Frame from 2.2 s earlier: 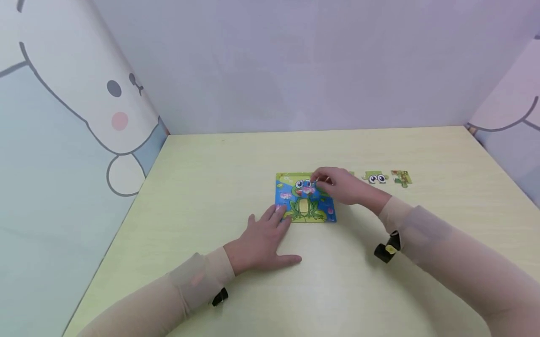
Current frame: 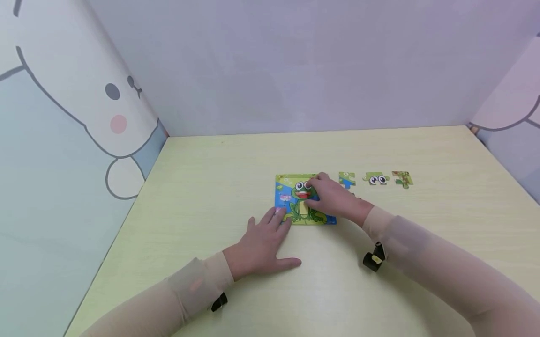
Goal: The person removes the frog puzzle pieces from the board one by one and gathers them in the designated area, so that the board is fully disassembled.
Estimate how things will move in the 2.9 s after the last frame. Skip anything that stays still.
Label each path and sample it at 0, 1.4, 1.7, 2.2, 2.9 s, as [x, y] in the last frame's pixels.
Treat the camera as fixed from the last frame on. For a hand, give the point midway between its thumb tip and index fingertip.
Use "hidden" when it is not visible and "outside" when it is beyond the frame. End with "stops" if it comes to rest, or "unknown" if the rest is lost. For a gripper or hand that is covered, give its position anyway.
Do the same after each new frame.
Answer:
right hand: [307, 197] [307, 194] [306, 191] [310, 190] [319, 186]

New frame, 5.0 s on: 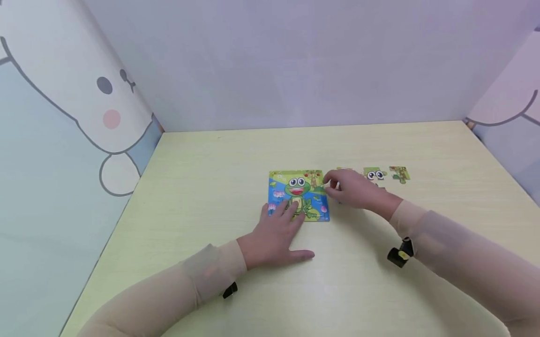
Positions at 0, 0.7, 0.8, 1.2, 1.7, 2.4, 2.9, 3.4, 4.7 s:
blue and green edge puzzle piece: [316, 193] [314, 192] [314, 192] [314, 191] [314, 191] [316, 189] [322, 188] [389, 190] hidden
left hand: [311, 236] [310, 237] [310, 237] [314, 238] [318, 239] [318, 239] [318, 239] [317, 239] [324, 245]
right hand: [326, 189] [312, 193] [312, 193] [312, 193] [311, 193] [310, 191] [322, 184] [388, 183] [374, 179]

